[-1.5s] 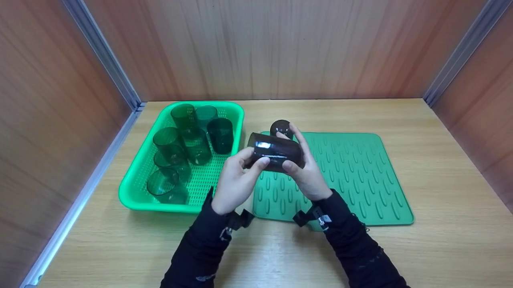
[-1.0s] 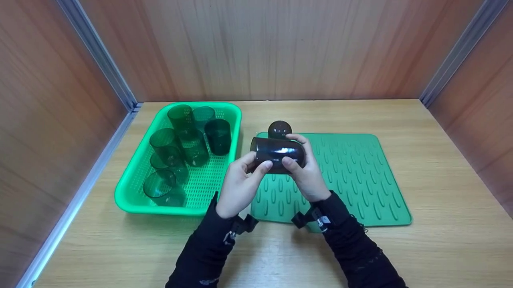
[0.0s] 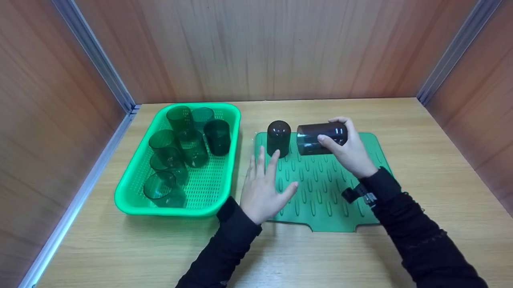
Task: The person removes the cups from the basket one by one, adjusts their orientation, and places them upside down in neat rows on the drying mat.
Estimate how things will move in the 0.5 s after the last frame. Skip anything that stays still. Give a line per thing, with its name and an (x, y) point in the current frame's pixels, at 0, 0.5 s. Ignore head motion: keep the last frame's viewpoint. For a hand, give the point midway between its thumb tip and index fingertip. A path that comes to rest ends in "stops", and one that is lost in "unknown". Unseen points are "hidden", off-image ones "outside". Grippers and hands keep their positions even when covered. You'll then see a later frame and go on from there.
dark brown translucent cup: (321, 138) (331, 130)
left hand: (283, 166) (287, 189)
right hand: (321, 129) (330, 119)

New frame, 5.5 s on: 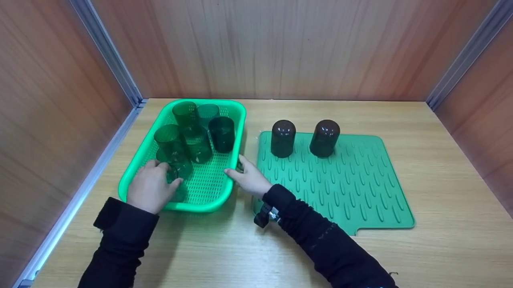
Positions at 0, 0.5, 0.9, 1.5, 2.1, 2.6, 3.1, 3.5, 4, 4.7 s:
light orange transparent cup: (172, 185) (172, 185) (189, 182) (216, 158) (271, 159) (284, 160) (288, 159) (318, 152) (355, 143) (371, 137)
left hand: (171, 176) (172, 188) (185, 182) (207, 164) (258, 164) (274, 167) (276, 166) (286, 178) (279, 207) (281, 216)
right hand: (223, 162) (223, 163) (222, 163) (240, 152) (277, 149) (287, 150) (290, 151) (319, 143) (360, 135) (369, 126)

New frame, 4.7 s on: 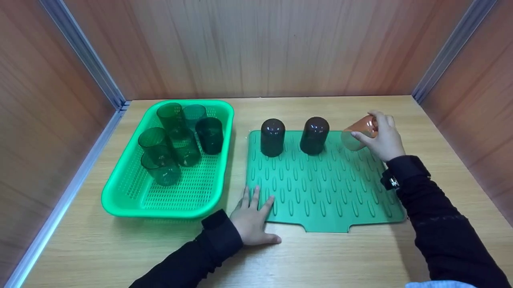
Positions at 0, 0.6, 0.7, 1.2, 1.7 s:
right hand: (358, 122) (350, 128) (349, 127) (345, 124) (348, 115)

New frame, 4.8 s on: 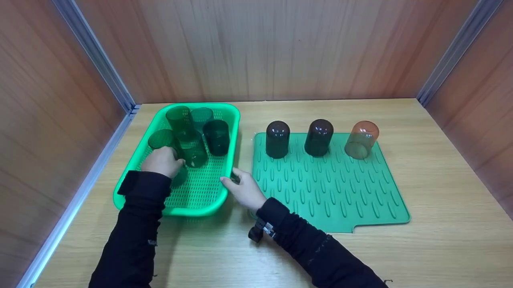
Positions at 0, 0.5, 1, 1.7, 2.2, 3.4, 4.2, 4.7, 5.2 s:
light orange transparent cup: (173, 170) (175, 173) (192, 158) (225, 152) (261, 158) (284, 155) (294, 146) (280, 154) (276, 163)
left hand: (175, 164) (176, 165) (189, 154) (217, 154) (253, 161) (269, 164) (277, 210) (277, 219) unknown
right hand: (216, 174) (216, 173) (217, 173) (247, 152) (268, 148) (286, 146) (293, 137) (270, 146) (262, 156)

